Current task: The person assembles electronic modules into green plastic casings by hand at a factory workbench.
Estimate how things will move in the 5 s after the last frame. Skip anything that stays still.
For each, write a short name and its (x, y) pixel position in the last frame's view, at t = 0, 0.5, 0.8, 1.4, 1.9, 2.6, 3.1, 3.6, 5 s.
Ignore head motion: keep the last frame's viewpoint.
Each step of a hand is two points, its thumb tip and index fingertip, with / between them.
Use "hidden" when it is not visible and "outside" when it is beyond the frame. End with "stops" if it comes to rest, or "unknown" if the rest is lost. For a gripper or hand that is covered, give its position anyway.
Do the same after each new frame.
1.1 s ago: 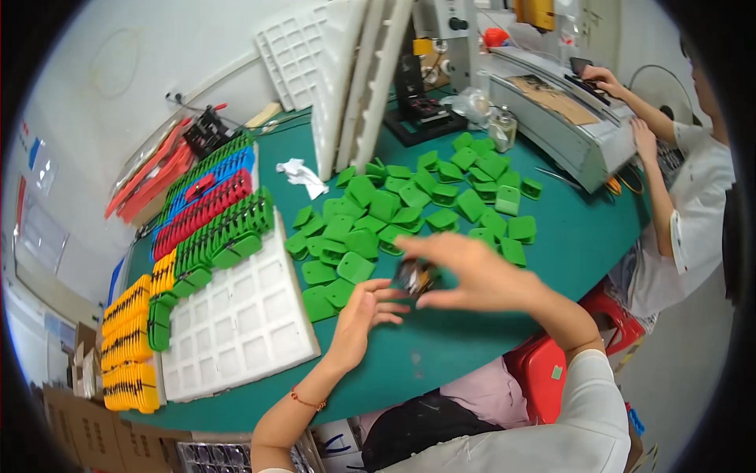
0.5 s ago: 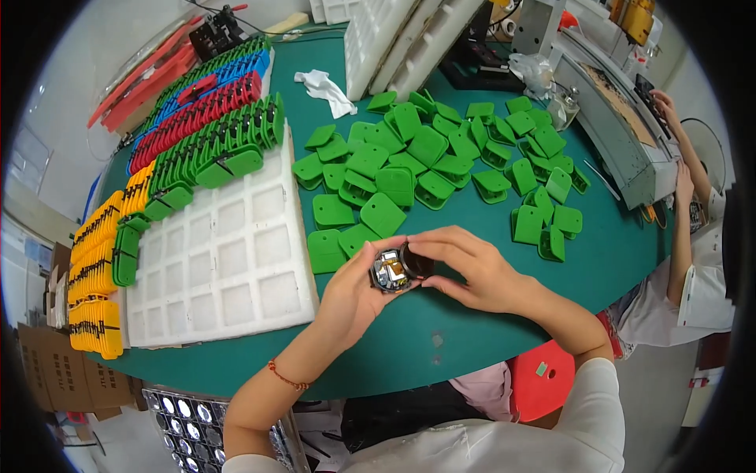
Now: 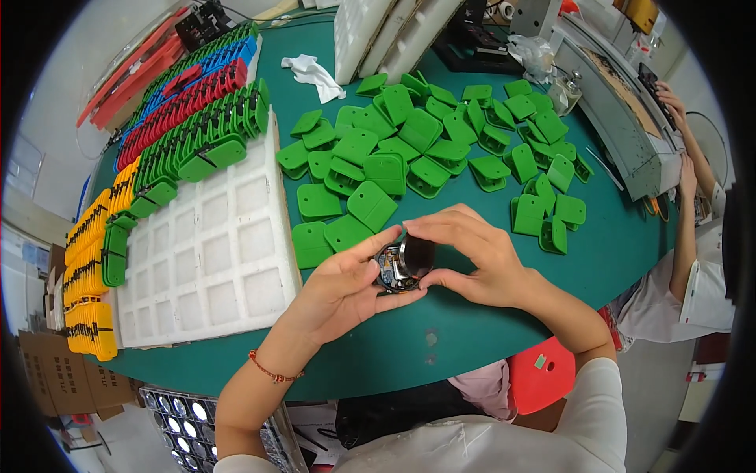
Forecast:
black round smartwatch module: (403, 264) (404, 264) (406, 267) (409, 271) (409, 273) (408, 274) (404, 277) (407, 281) (414, 313)
left hand: (381, 261)/(406, 230) (383, 262)/(402, 220) (391, 269)/(408, 228) (394, 276)/(407, 229) (397, 279)/(407, 231) (397, 283)/(408, 233) (402, 288)/(410, 235) (412, 293)/(408, 267) (424, 325)/(409, 308)
right hand: (426, 284)/(416, 229) (426, 288)/(417, 244) (427, 286)/(418, 250) (427, 285)/(418, 259) (427, 284)/(420, 261) (431, 282)/(420, 266) (424, 287)/(414, 268) (423, 293)/(425, 266) (431, 316)/(426, 296)

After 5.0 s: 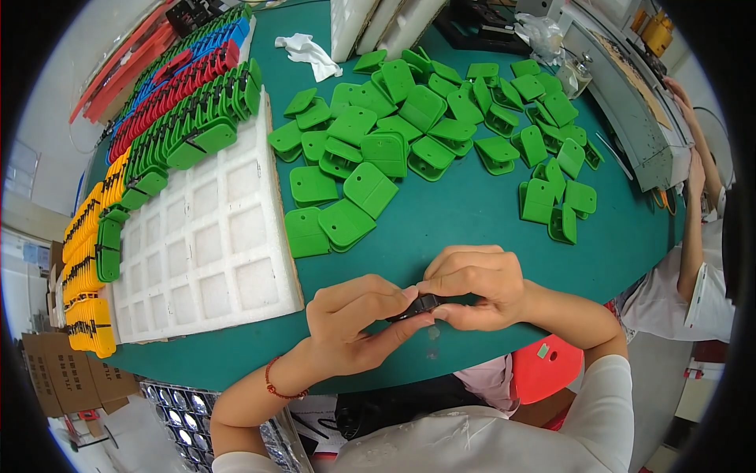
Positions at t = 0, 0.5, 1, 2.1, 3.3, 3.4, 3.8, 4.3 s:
black round smartwatch module: (415, 307) (419, 284) (412, 288) (411, 277) (400, 253) (400, 250) (394, 258) (412, 260)
green plastic clip: (497, 154) (497, 154) (497, 154) (497, 154) (439, 254) (441, 254) (381, 296) (395, 292)
green plastic clip: (537, 201) (537, 201) (537, 201) (537, 201) (537, 201) (537, 201) (518, 178) (442, 229)
left hand: (425, 319)/(409, 302) (418, 299)/(413, 273) (401, 288)/(406, 269) (407, 288)/(400, 264) (404, 270)/(392, 236) (401, 267)/(385, 233) (384, 263)/(394, 237) (415, 284)/(403, 239)
right hand: (432, 310)/(428, 289) (434, 294)/(433, 276) (424, 300)/(428, 279) (429, 288)/(427, 257) (443, 239)/(420, 200) (447, 239)/(426, 187) (516, 194)/(521, 170) (448, 214)/(456, 209)

